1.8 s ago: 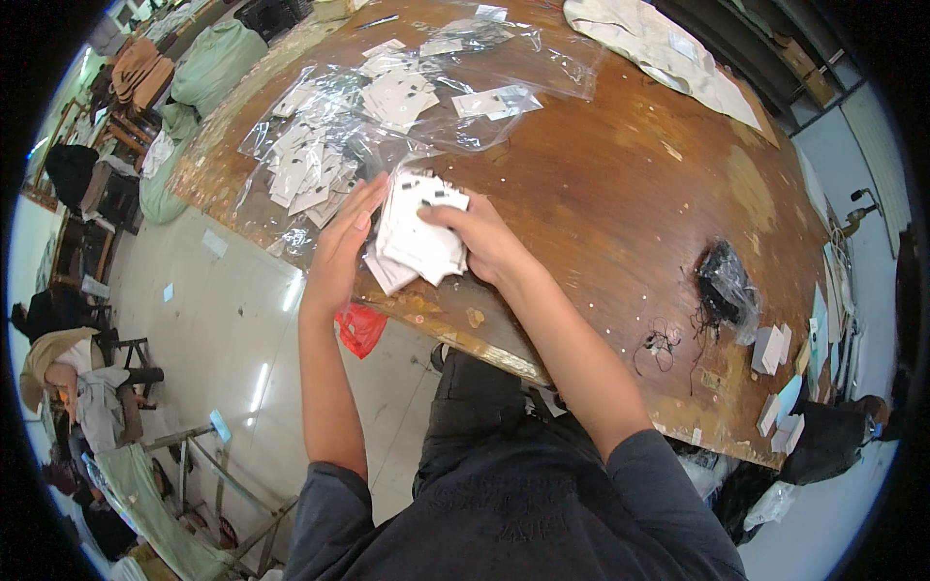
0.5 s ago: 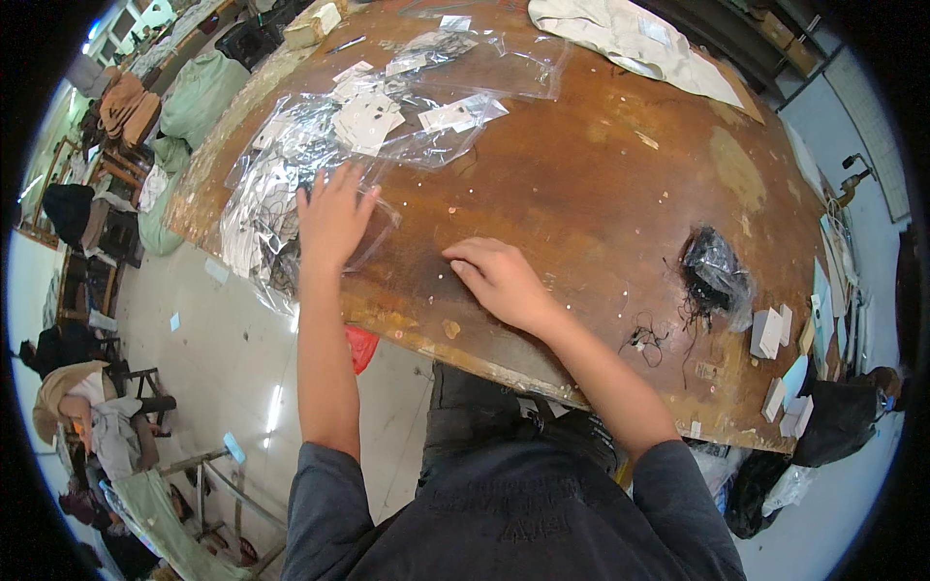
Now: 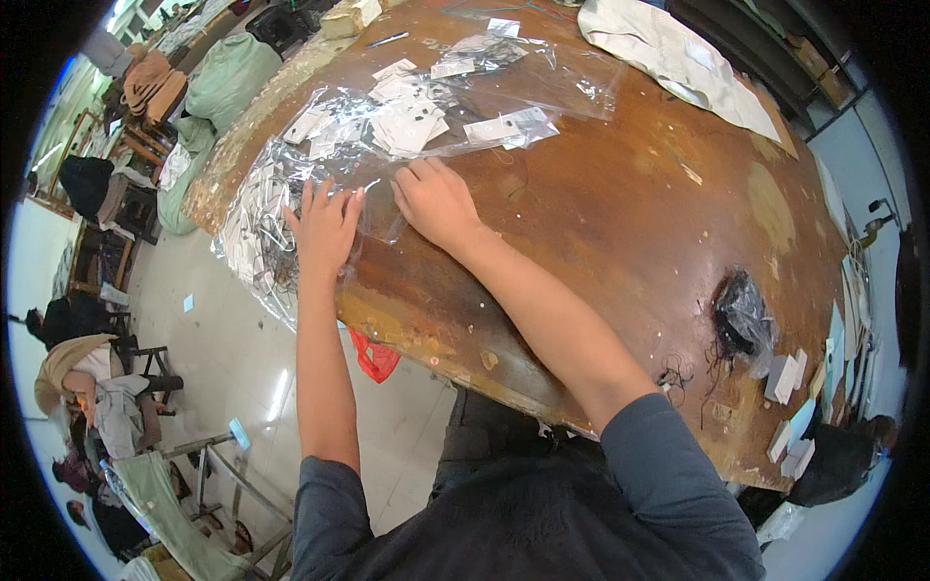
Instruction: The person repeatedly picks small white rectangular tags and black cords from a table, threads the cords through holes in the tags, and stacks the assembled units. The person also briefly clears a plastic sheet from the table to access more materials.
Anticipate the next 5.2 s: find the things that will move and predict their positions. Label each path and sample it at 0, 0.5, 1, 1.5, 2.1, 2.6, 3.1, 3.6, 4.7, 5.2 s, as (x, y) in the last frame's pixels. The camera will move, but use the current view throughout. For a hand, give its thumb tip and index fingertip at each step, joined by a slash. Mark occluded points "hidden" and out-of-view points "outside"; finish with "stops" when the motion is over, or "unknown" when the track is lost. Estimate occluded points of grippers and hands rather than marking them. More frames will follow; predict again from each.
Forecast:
clear plastic bag full of strung tags: (273, 232) (274, 227) (266, 228) (300, 232) stops
clear plastic bag with loose tags: (462, 90) (457, 83) (464, 48) stops
stack of white tags: (782, 376) (782, 376) (782, 376) (782, 376) (782, 376) (782, 376) (784, 367) (717, 387) (589, 362) (590, 351)
single black cord: hidden hidden hidden hidden hidden hidden hidden hidden (679, 375) (715, 361)
left hand: (361, 201)/(345, 178) (408, 209)/(390, 177) (377, 190)/(359, 175) (478, 263)/(466, 225) (684, 464)/(704, 448) (680, 461)/(696, 444) (694, 465)/(709, 444) (703, 422)/(705, 368) (599, 372)/(599, 330) (612, 368)/(604, 323)
right hand: (399, 208)/(393, 179) (422, 124)/(438, 92) (397, 187)/(392, 156) (501, 334)/(496, 293) (761, 464)/(770, 464) (767, 374)/(790, 368) (775, 373)/(788, 367) (696, 414)/(729, 384) (716, 382)/(714, 371) (725, 370)/(725, 363)

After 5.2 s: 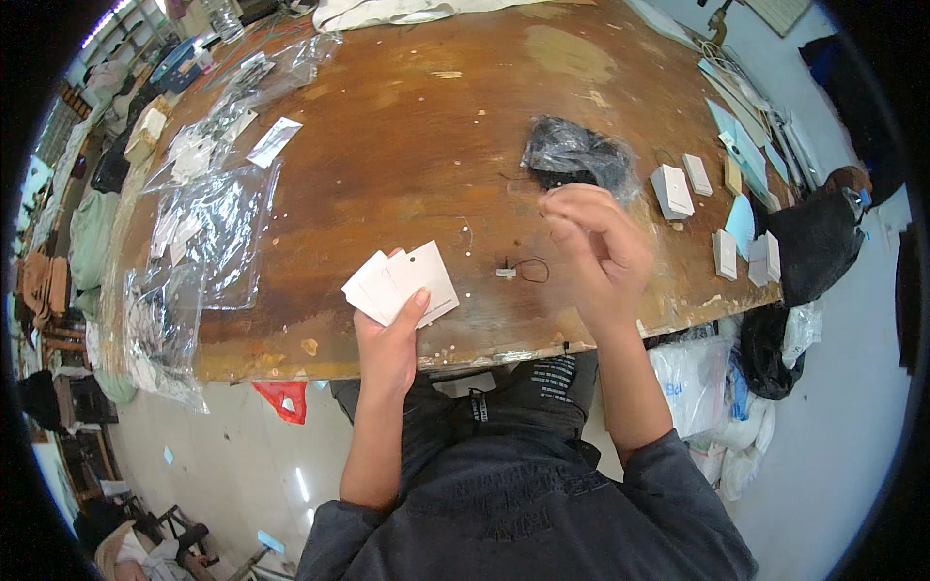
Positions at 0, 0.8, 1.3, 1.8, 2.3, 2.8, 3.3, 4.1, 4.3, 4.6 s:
stack of white tags: (387, 288) (391, 318) (320, 274) (305, 287) (302, 285) (305, 297) (373, 301) (420, 334) (433, 354) (354, 290)
white tag: (433, 279) (409, 264) (353, 264) stops
white tag: hidden hidden hidden hidden hidden hidden (417, 304) (391, 279) (429, 296) (406, 286)
single black cord: (543, 215) (415, 270) (394, 250) (374, 230) stops
single black cord: hidden hidden hidden hidden hidden hidden (447, 292) (424, 286) (463, 309) (441, 307)
left hand: (422, 291)/(398, 255) (406, 301)/(396, 279) (345, 271)/(335, 261) (327, 277)/(315, 266) (324, 275)/(310, 261) (318, 289)/(306, 263) (401, 302)/(381, 268) (413, 316)/(414, 298) (429, 324)/(426, 307) (396, 287)/(376, 263)
right hand: (531, 212)/(529, 205) (414, 278)/(417, 273) (528, 231)/(523, 238) (763, 555)/(707, 564) (624, 417)/(627, 418) (544, 377)/(549, 378) (475, 294)/(480, 295) (424, 291)/(425, 289) (486, 232)/(489, 247) (463, 256)/(468, 256)

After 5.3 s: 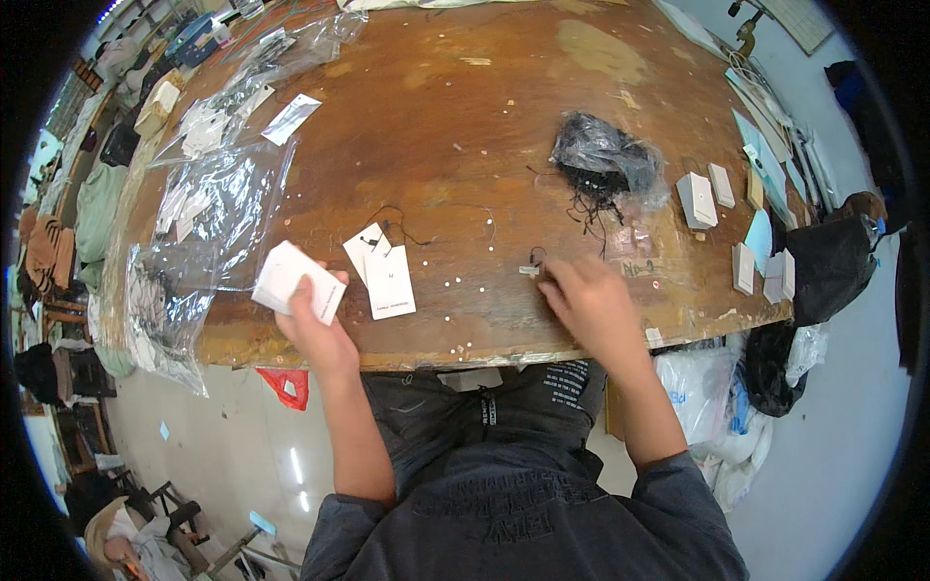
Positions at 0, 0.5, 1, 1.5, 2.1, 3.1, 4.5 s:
stack of white tags: (295, 283) (393, 295) (452, 340) (371, 292) (392, 303) (357, 281) (400, 308)
white tag: hidden hidden hidden (422, 308) (431, 282) (403, 272) (403, 272)
single black cord: (538, 259) (511, 247) (490, 309) (448, 294) (454, 277) (418, 228) (418, 228)
single black cord: hidden hidden hidden hidden hidden (580, 207) (450, 271)
left hand: (315, 271)/(304, 255) (424, 300)/(401, 266) (478, 356)/(471, 318) (393, 299)/(382, 264) (430, 301)/(410, 274) (399, 288)/(372, 267) (438, 303)/(414, 273)
right hand: (552, 279)/(550, 262) (526, 266)/(519, 257) (511, 308)/(512, 298) (452, 292)/(462, 290) (468, 280)/(465, 274) (584, 217)/(599, 228) (454, 276)/(457, 271)

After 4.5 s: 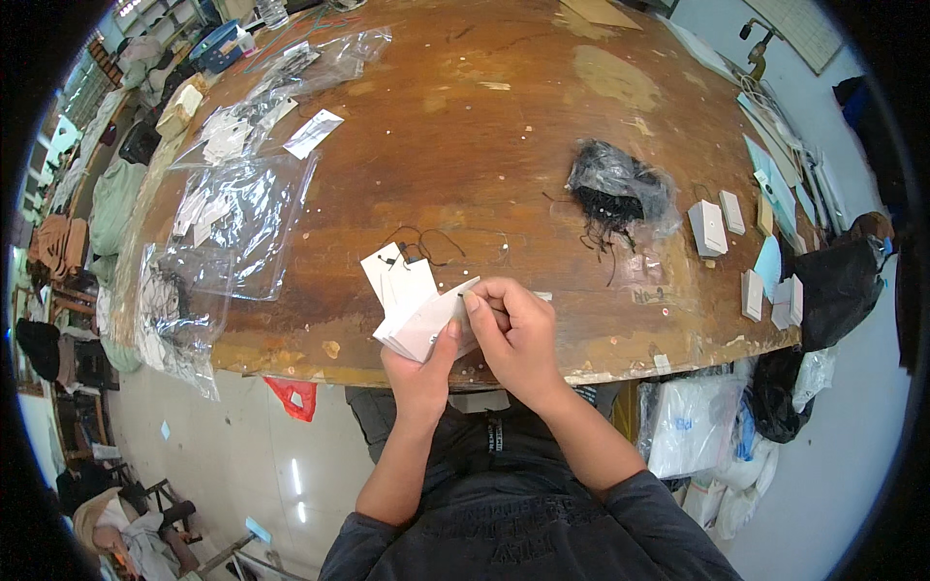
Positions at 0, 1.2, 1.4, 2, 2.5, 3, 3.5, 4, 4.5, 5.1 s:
stack of white tags: (414, 327) (357, 300) (337, 306) (357, 312) stops
white tag: (458, 305) (415, 295) stops
plastic bag of black cords: (620, 184) (620, 184) (615, 176) (632, 185) (612, 218) (626, 223) (629, 222) (619, 192) stops
bundle of black cords: hidden hidden hidden hidden (586, 261) (612, 276) (616, 275) (645, 206) (653, 196) (560, 270)
single black cord: (465, 293) (417, 264) hidden hidden hidden hidden hidden hidden hidden hidden
left hand: (451, 323)/(430, 294) (396, 299)/(379, 293) (372, 292)/(356, 287) (384, 301)/(374, 293) (384, 301)/(375, 294) (381, 299)/(371, 293) stops
right hand: (469, 298)/(472, 294) (597, 223)/(598, 221) (628, 195)/(628, 174) (658, 217)/(654, 187) (594, 272)/(598, 252) (654, 260)/(653, 242) (634, 272)/(623, 253) (660, 199)/(661, 177) (671, 186)/(675, 161) (591, 279)/(593, 266)

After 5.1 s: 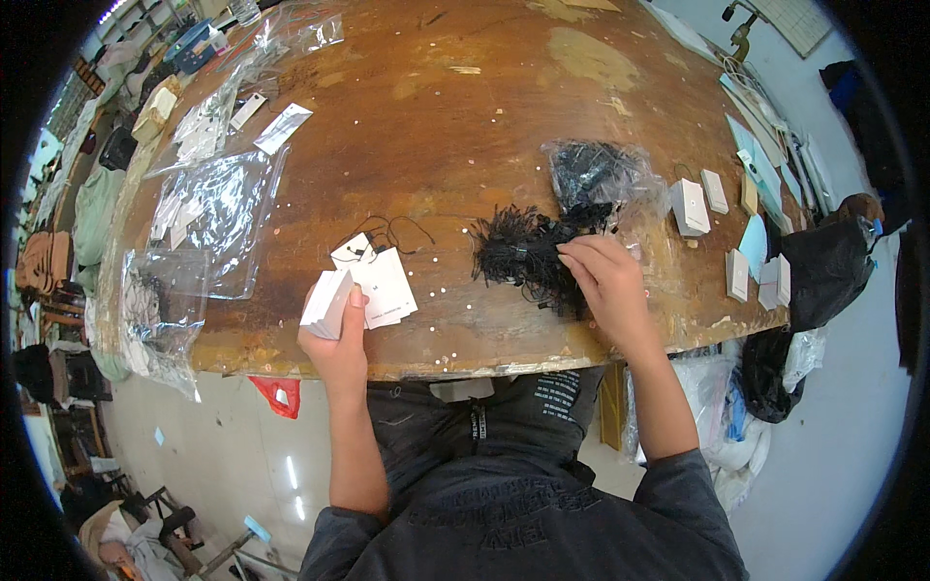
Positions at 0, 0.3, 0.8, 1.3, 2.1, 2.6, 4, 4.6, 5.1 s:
stack of white tags: (327, 302) (323, 305) (369, 333) (378, 339) (433, 370) (368, 328) (359, 315) (424, 368) (292, 297)
white tag: hidden hidden hidden hidden hidden (393, 332) (380, 326) (376, 306) (348, 295)
single black cord: hidden hidden (584, 258) (455, 250) (456, 309) (424, 310) (415, 297) (420, 310) (390, 259)
left hand: (353, 291)/(341, 280) (348, 297)/(341, 285) (392, 338)/(387, 305) (404, 346)/(408, 315) (453, 385)/(457, 343) (392, 325)/(380, 298) (385, 318)/(373, 289) (412, 344)/(414, 328) (316, 284)/(304, 276)
right hand: (566, 262)/(568, 248) (576, 254)/(578, 243) (595, 229)/(587, 256) (528, 231)/(530, 228) (498, 247)/(474, 256) (426, 319)/(427, 313) (416, 307)/(416, 307) (430, 303)/(441, 307) (544, 229)/(551, 220)

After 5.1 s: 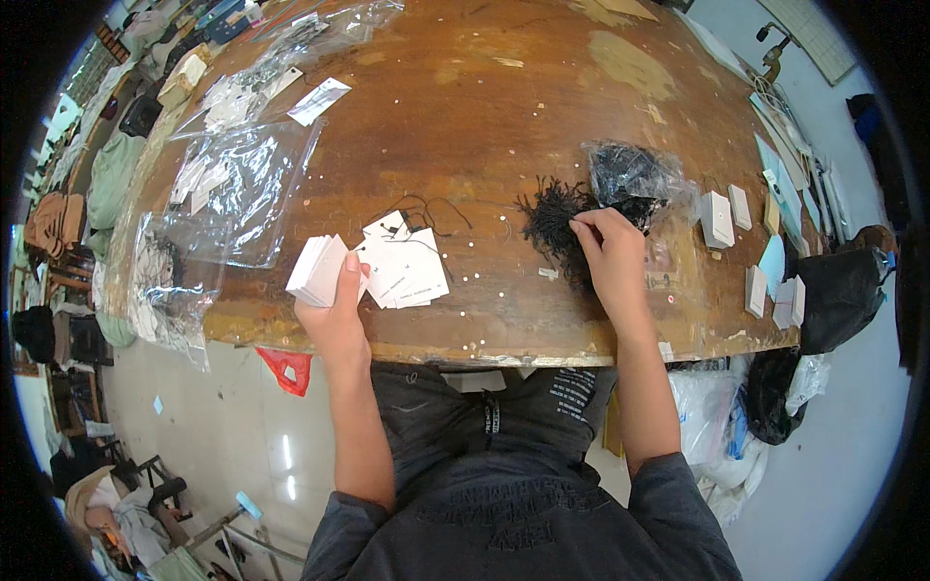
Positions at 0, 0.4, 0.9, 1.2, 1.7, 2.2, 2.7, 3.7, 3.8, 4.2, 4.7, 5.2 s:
stack of white tags: (318, 270) (300, 284) (307, 284) (401, 326) (400, 322) (406, 310) (424, 345) (411, 292) (421, 299) (316, 275) (361, 283) (390, 292)
white tag: hidden hidden hidden hidden hidden (452, 300) (453, 282) (465, 300) (475, 303) (424, 260) stops
single black cord: hidden hidden (638, 220) (499, 283) (494, 309) (473, 277) (457, 290) (473, 271) (480, 288) (420, 244) hidden hidden
left hand: (346, 258)/(333, 249) (323, 267)/(310, 250) (319, 279)/(312, 256) (425, 339)/(421, 283) (426, 334)/(432, 294) (440, 301)/(424, 275) (449, 318)/(442, 301) (452, 297)/(431, 262) (455, 303)/(432, 269) (336, 265)/(325, 250) (391, 279)/(368, 250) (429, 292)/(402, 262)
right hand: (579, 226)/(586, 217) (605, 226)/(608, 217) (654, 218)/(656, 215) (517, 299)/(508, 290) (545, 320)/(546, 318) (480, 289)/(481, 286) (462, 289)/(465, 288) (466, 270)/(460, 279) (491, 257)/(481, 261) (616, 223)/(619, 215) (630, 213)/(637, 210) (634, 207)/(636, 215)

